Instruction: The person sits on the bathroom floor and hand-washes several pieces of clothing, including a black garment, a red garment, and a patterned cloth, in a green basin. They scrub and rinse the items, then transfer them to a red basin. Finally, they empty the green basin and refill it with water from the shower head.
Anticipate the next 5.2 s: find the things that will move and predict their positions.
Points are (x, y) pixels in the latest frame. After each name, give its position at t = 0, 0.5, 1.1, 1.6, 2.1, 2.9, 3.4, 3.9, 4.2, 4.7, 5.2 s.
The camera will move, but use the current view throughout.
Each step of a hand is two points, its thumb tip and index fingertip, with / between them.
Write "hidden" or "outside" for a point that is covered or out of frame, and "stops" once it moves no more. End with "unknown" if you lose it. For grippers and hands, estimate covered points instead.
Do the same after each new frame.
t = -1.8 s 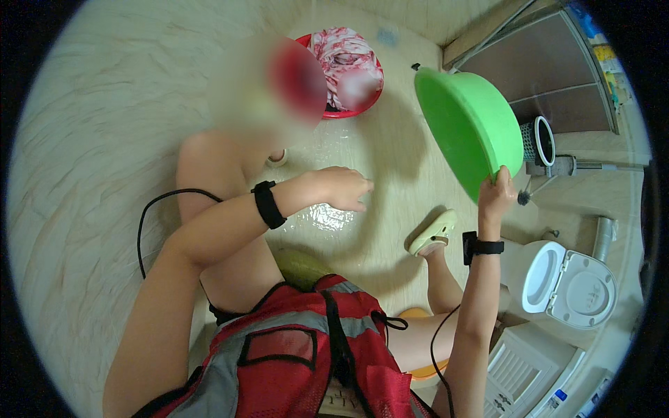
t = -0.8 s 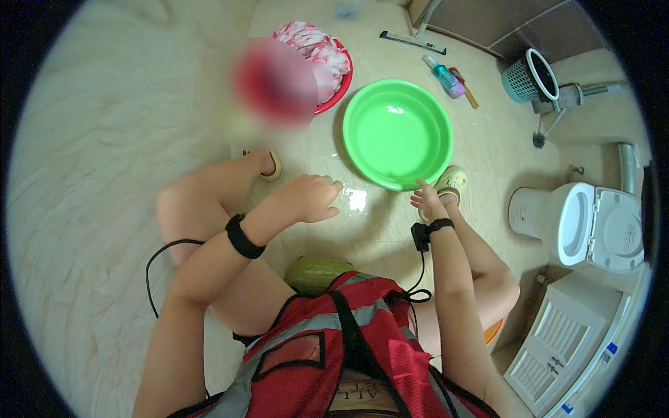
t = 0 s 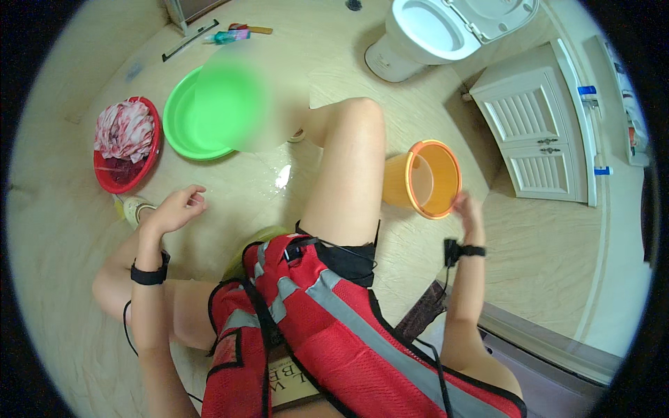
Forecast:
green plastic basin: (213, 111) (213, 111) (213, 111) (213, 111) (221, 109) (194, 165) (188, 170) (180, 168) (181, 169) (185, 173) (180, 170)
orange plastic bucket: (423, 180) (419, 174) (403, 172) (388, 153) (347, 98) (299, 93) (261, 89) (224, 81) (213, 72) (195, 63) (169, 75)
left hand: (205, 206)/(202, 191) (198, 212)/(197, 198) (205, 210)/(203, 198) (214, 172)/(213, 177) (214, 157)/(216, 168) (183, 225)/(189, 229) (181, 229)/(184, 234) (175, 228)/(178, 236) (175, 231)/(179, 236) (180, 232)/(183, 236) (177, 226)/(181, 234)
right hand: (465, 188)/(459, 197) (422, 204)/(415, 203) (407, 201)/(403, 200) (407, 187)/(405, 186) (387, 131)/(386, 133) (352, 94)/(353, 97) (300, 74)/(302, 77) (246, 68)/(251, 72) (234, 73)/(242, 74) (222, 62)/(226, 62) (190, 78)/(192, 78)

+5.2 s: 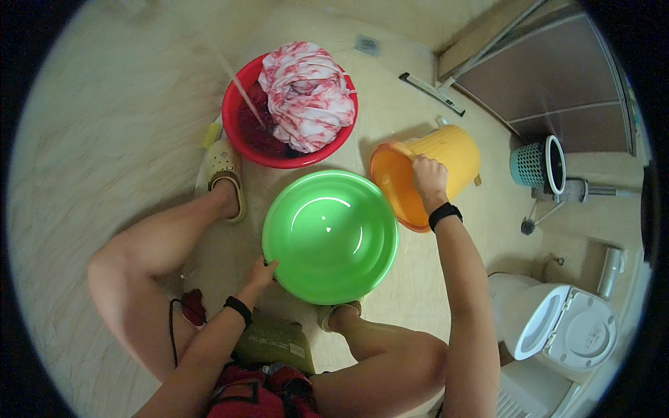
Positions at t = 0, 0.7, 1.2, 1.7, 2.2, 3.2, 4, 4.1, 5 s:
green plastic basin: (330, 237) (321, 236) (320, 241) (324, 268) (339, 336) stops
orange plastic bucket: (424, 176) (496, 161) (522, 194) (472, 287) (410, 388) (409, 411) stops
left hand: (277, 259)/(272, 257) (286, 262)/(278, 257) (285, 261)/(275, 261) (275, 241)/(254, 233) (310, 259)/(308, 255) (299, 293)/(300, 285) (309, 283)/(308, 278) (309, 284)/(308, 279) (300, 286)/(301, 280)
right hand: (421, 163)/(422, 163) (459, 130)/(458, 133) (501, 155)/(502, 159) (489, 318)/(488, 318) (401, 400)/(398, 394) (458, 382)/(452, 381) unknown

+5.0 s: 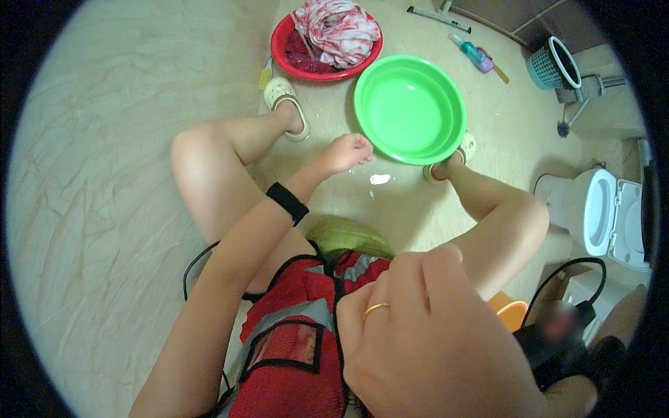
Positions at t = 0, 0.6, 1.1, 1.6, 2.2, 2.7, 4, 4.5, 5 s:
green plastic basin: (410, 110) (410, 110) (417, 114) (441, 102) (362, 4) (315, 11) (308, 14) (417, 29) (460, 61)
left hand: (371, 149)/(370, 149) (377, 141)/(377, 144) (363, 118)/(365, 121) (360, 126)/(361, 127) (381, 140)/(382, 140) (380, 129)/(382, 128) unknown

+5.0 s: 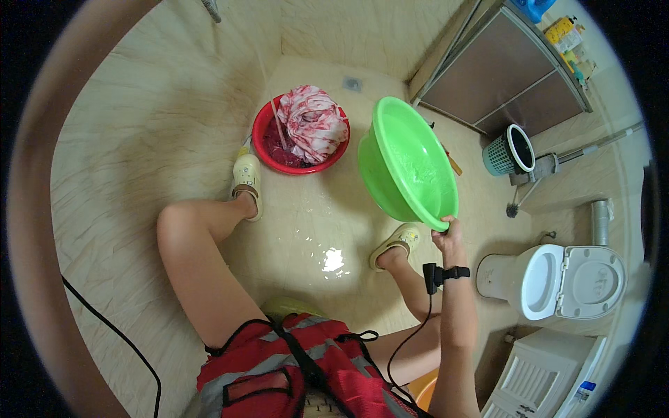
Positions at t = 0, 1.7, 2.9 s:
green plastic basin: (409, 164) (438, 139) (413, 177)
right hand: (442, 214)/(446, 215) (453, 153)/(450, 130) (449, 202)/(447, 202)

